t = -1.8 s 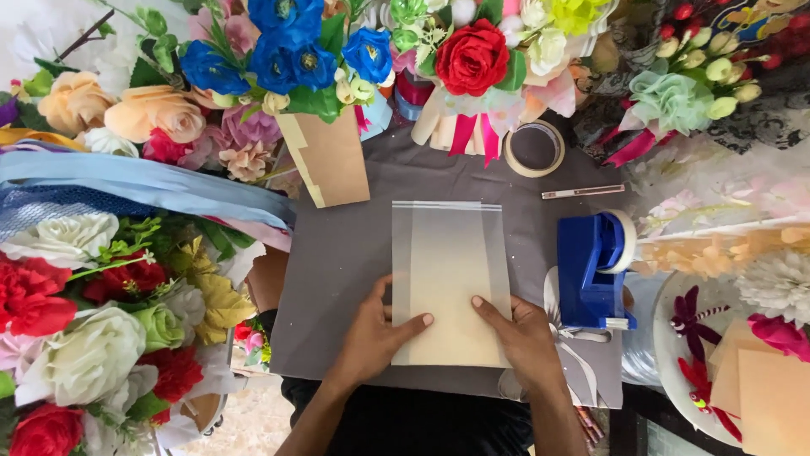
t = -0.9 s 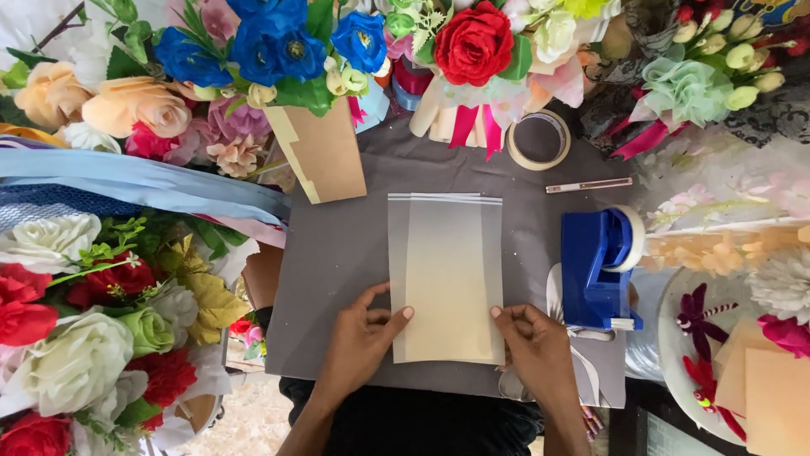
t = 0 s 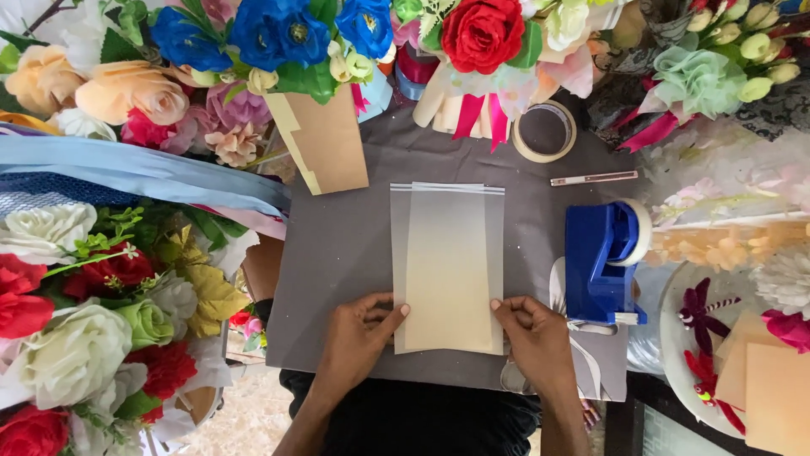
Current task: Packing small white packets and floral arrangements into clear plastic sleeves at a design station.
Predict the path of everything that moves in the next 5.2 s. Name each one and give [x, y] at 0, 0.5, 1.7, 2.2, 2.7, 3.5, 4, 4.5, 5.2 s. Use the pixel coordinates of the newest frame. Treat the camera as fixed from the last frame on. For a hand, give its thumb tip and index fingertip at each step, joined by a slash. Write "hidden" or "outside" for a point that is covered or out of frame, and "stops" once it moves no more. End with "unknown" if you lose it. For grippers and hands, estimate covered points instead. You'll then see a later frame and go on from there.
left hand: [407, 309]/[406, 298] [408, 307]/[406, 302] [400, 306]/[405, 310] [400, 308]/[406, 314] [401, 310]/[407, 318] [403, 310]/[407, 316] [401, 315]/[399, 333] [396, 317]/[388, 320] [413, 317]/[404, 285]

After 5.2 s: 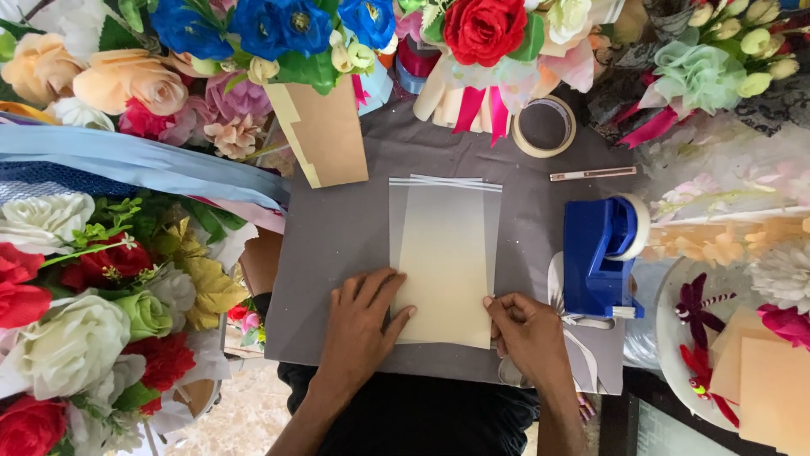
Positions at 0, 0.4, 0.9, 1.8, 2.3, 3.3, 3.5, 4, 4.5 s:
right hand: [486, 300]/[492, 326] [486, 300]/[489, 322] [485, 302]/[491, 322] [646, 307]/[641, 303] [636, 301]/[630, 310] [643, 318]/[633, 317] [639, 319]/[629, 320] [634, 323]/[626, 329] [629, 326]/[625, 328]

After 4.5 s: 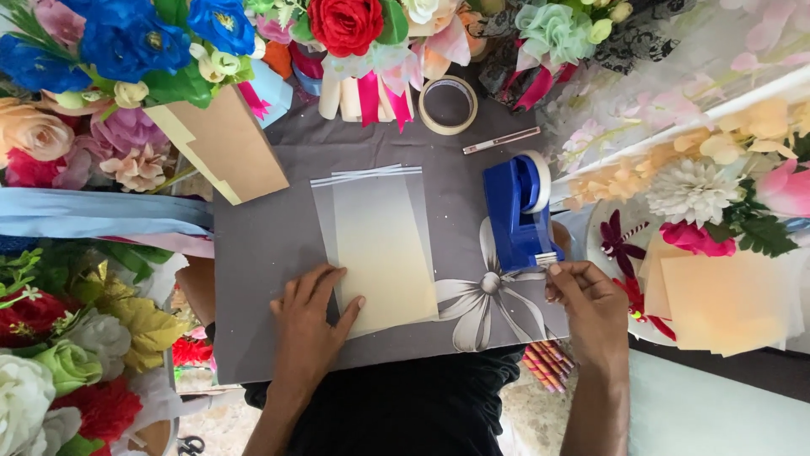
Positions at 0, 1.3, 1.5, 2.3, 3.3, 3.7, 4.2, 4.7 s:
left hand: [361, 302]/[345, 274] [360, 302]/[345, 274] [360, 302]/[345, 274] [357, 300]/[343, 273] [334, 299]/[340, 275] [332, 300]/[339, 277] [339, 315]/[338, 276] [335, 317]/[336, 276]
right hand: [552, 268]/[550, 272] [545, 271]/[551, 273] [544, 272]/[551, 275] [378, 303]/[379, 297] [372, 295]/[374, 292] [371, 295]/[374, 293] [363, 298]/[364, 296] [340, 299]/[340, 300]

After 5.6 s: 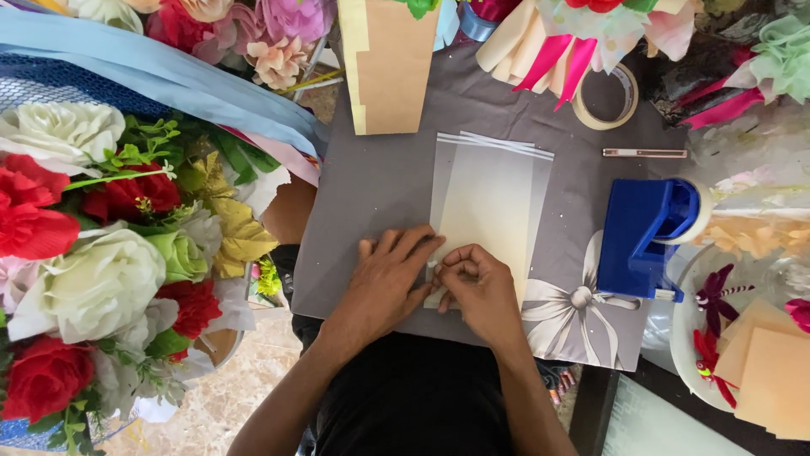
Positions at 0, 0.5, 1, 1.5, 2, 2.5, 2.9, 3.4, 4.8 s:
left hand: [429, 286]/[441, 247] [428, 286]/[441, 246] [429, 285]/[442, 244] [430, 286]/[441, 244] [433, 287]/[444, 245] [435, 287]/[446, 245] [436, 291]/[444, 247] [442, 293]/[448, 247] [627, 298]/[641, 277]
right hand: [440, 270]/[442, 265] [437, 271]/[439, 267] [433, 272]/[438, 268] [437, 273]/[439, 264] [436, 271]/[449, 268] [446, 284]/[456, 278] [634, 311]/[630, 307] [674, 284]/[667, 291] [673, 312]/[677, 302]

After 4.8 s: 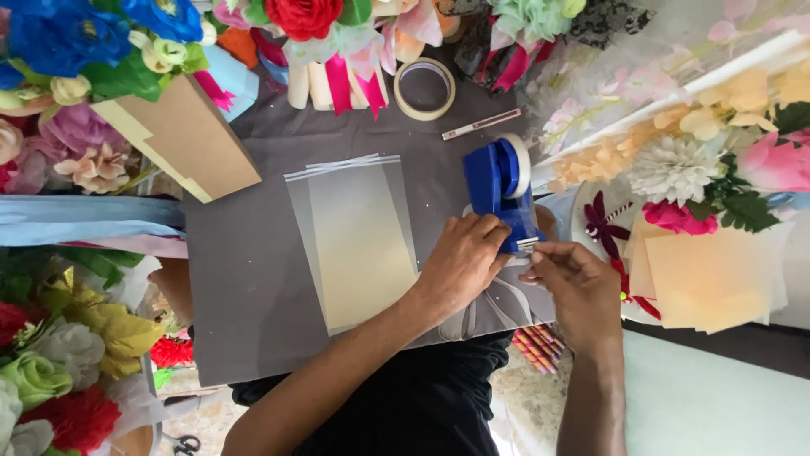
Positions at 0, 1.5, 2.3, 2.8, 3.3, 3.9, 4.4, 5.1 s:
left hand: [505, 256]/[508, 233] [503, 258]/[505, 234] [357, 294]/[361, 287] [314, 312]/[316, 298] [314, 312]/[317, 302] [311, 312]/[316, 305] [314, 322]/[317, 305] [317, 323]/[319, 300]
right hand: [533, 256]/[536, 245] [544, 283]/[570, 262] [363, 292]/[363, 290] [338, 316]/[338, 318] [339, 318]/[338, 320] [339, 320]/[337, 320] [339, 320]/[337, 319] [345, 318]/[345, 302]

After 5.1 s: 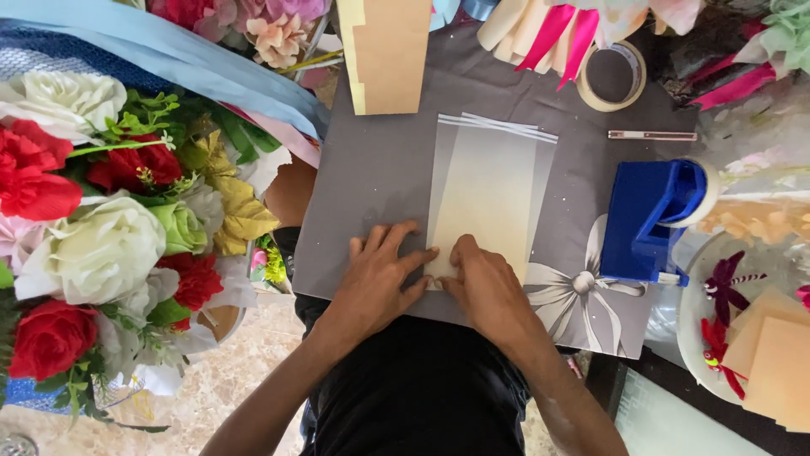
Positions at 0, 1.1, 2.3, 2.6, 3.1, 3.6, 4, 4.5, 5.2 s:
translucent cream-tinted plastic sheets: [487, 206] [487, 206] [490, 212] [481, 232] [509, 267] [576, 250] [517, 251] [547, 300] [518, 252]
left hand: [424, 278]/[432, 256] [431, 281]/[435, 256] [460, 318]/[451, 258] [440, 324]/[448, 288] [466, 337]/[476, 326] [527, 351]/[526, 274] [481, 294]/[496, 286] [505, 287]/[497, 321] [466, 285]/[477, 297]
right hand: [452, 283]/[455, 267] [483, 299]/[488, 281] [514, 288]/[539, 279] [511, 299]/[535, 295] [530, 345]/[506, 353] [573, 316]/[588, 291] [479, 314]/[482, 282] [701, 275]/[699, 264] [679, 267]/[671, 275]

